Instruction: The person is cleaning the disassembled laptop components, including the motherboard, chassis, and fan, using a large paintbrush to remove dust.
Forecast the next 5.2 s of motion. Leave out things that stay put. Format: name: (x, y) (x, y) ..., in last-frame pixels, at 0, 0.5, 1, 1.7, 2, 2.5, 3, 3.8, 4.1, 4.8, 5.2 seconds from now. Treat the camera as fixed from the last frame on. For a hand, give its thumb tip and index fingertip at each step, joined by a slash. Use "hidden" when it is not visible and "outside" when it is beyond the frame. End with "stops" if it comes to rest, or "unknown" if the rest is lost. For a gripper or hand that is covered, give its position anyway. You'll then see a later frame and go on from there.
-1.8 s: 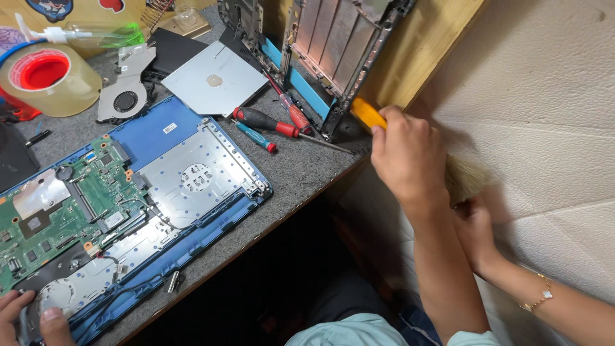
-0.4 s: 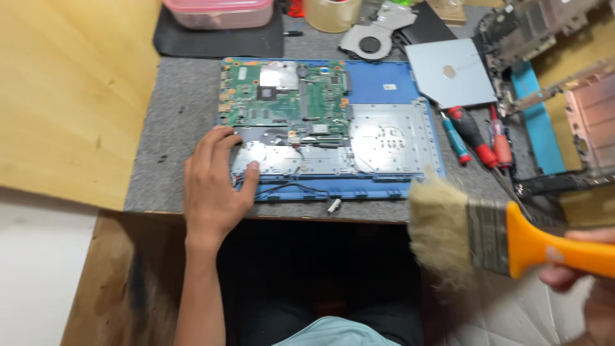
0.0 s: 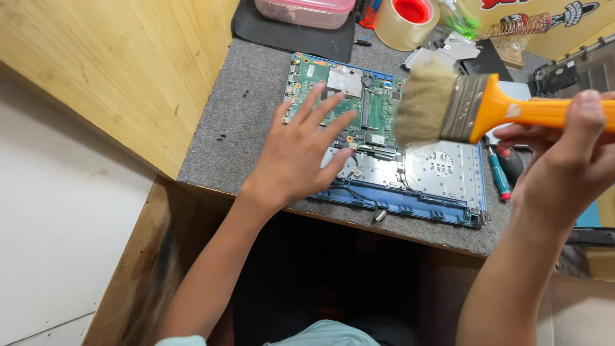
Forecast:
large paintbrush with orange handle: (495, 110) (464, 66) (507, 136) (517, 201) (486, 214) (355, 174) (344, 155) (342, 161) (340, 161) (364, 161) (435, 155)
left hand: (347, 150)/(349, 114) (361, 147)/(360, 127) (363, 148)/(362, 126) (362, 156)/(362, 125) (356, 147)/(360, 124) (301, 137)/(306, 104) (272, 122)/(295, 87) (256, 104)/(270, 88) (254, 102)/(268, 87) (252, 100)/(266, 86) (227, 282)/(243, 272)
right hand: (582, 96)/(566, 105) (518, 28)/(507, 50) (562, 95)/(569, 109) (580, 195)/(572, 213) (567, 218)/(576, 224) (411, 201)/(415, 188) (403, 162)/(415, 157) (390, 154)/(402, 152) (378, 160)/(383, 156) (401, 173)/(427, 167) (483, 200)/(460, 174)

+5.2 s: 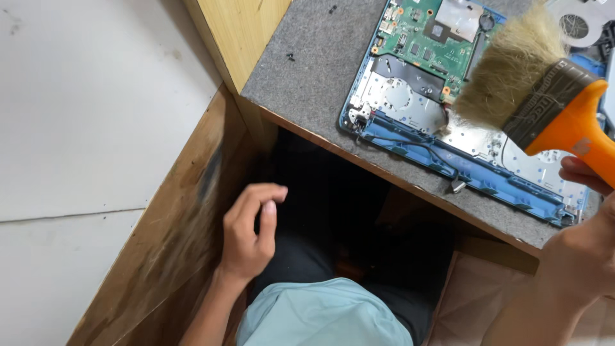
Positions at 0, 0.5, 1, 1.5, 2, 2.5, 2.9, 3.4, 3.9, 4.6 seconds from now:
large paintbrush with orange handle: (573, 119) (596, 169) (464, 109) (464, 102) outside outside outside outside outside outside
left hand: (278, 208)/(293, 204) (312, 234)/(311, 212) (347, 156)/(360, 127) (337, 144)/(359, 119) (358, 146)/(364, 110) (394, 121)/(403, 84) (402, 110)/(399, 78) (416, 100)/(414, 45) (421, 101)/(421, 49) (432, 105)/(428, 55)
right hand: outside/(596, 151) outside (554, 110)/(572, 108) (585, 90)/(591, 90) outside outside outside outside outside outside

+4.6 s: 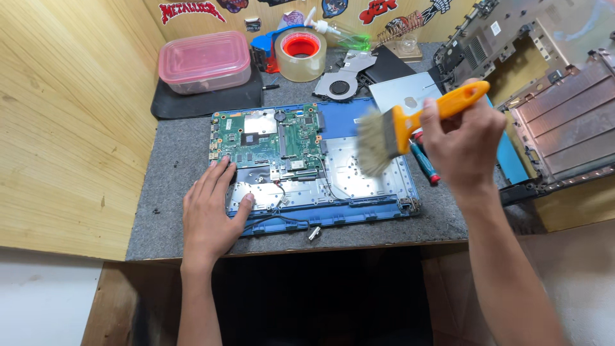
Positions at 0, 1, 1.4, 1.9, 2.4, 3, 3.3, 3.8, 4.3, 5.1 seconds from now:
large paintbrush with orange handle: (408, 125) (412, 186) (451, 165) (294, 186) (304, 184) (509, 159) (479, 133) (429, 94) (418, 113) (418, 113)
left hand: (251, 195)/(236, 166) (246, 195)/(233, 165) (240, 193)/(231, 167) (214, 195)/(221, 174) (227, 198)/(223, 172) (225, 198)/(223, 173) (226, 198)/(225, 172) (227, 197)/(225, 172) (225, 197)/(222, 173) (293, 180)/(292, 161)
right hand: (426, 98)/(441, 111) (441, 165)/(455, 183) (469, 158)/(483, 181) (323, 177)/(340, 186) (347, 189)/(364, 185) (568, 184)/(543, 196) (504, 158)/(534, 174) (437, 112)/(451, 112) (449, 143)/(445, 131) (308, 186)/(314, 180)

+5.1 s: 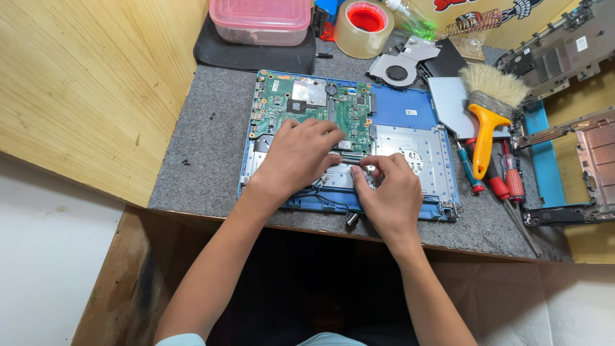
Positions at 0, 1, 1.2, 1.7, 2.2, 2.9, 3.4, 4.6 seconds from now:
left hand: (338, 160)/(341, 140) (335, 153)/(341, 136) (335, 154)/(341, 136) (335, 155)/(340, 137) (335, 155)/(340, 137) (335, 154)/(341, 137) (337, 155)/(342, 137) (343, 160)/(345, 161)
right hand: (357, 169)/(363, 165) (355, 172)/(357, 168) (356, 172)/(360, 158) (344, 178)/(351, 168) (331, 189)/(349, 172) (344, 198)/(359, 166) (343, 204)/(356, 175) (370, 174)/(365, 159)

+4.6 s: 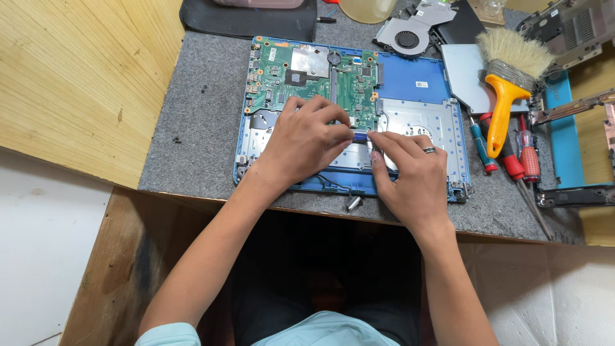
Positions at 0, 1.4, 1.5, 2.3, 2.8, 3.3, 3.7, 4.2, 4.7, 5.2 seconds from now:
left hand: (346, 136)/(348, 138) (332, 134)/(334, 139) (333, 134)/(334, 138) (334, 137)/(342, 135) (336, 137)/(343, 134) (336, 136)/(340, 133) (341, 137)/(342, 132) (340, 138)/(340, 138) (340, 145)/(343, 142) (341, 140)/(345, 136)
right hand: (375, 152)/(369, 135) (358, 131)/(368, 130) (361, 131)/(367, 127) (375, 136)/(371, 131) (375, 136)/(370, 132) (373, 136)/(371, 130) (368, 140)/(369, 133) (366, 142)/(370, 143) (364, 151)/(364, 147) (369, 142)/(364, 136)

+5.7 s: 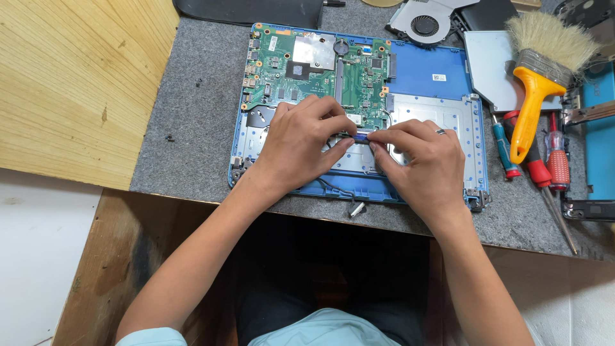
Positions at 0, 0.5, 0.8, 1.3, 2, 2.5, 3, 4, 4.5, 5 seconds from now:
left hand: (345, 140)/(350, 137) (345, 136)/(346, 135) (348, 134)/(346, 135) (350, 131)/(348, 133) (350, 131)/(349, 130) (348, 126)/(346, 128) (353, 123)/(348, 120) (234, 111)/(239, 96) (237, 119)/(235, 101) (236, 129)/(234, 104)
right hand: (375, 141)/(371, 135) (376, 140)/(377, 137) (375, 141)/(378, 127) (375, 141)/(376, 128) (379, 133)/(375, 125) (375, 132)/(375, 128) (374, 131)/(372, 126) (359, 169)/(360, 144) (372, 179)/(375, 145) (362, 154)/(358, 129)

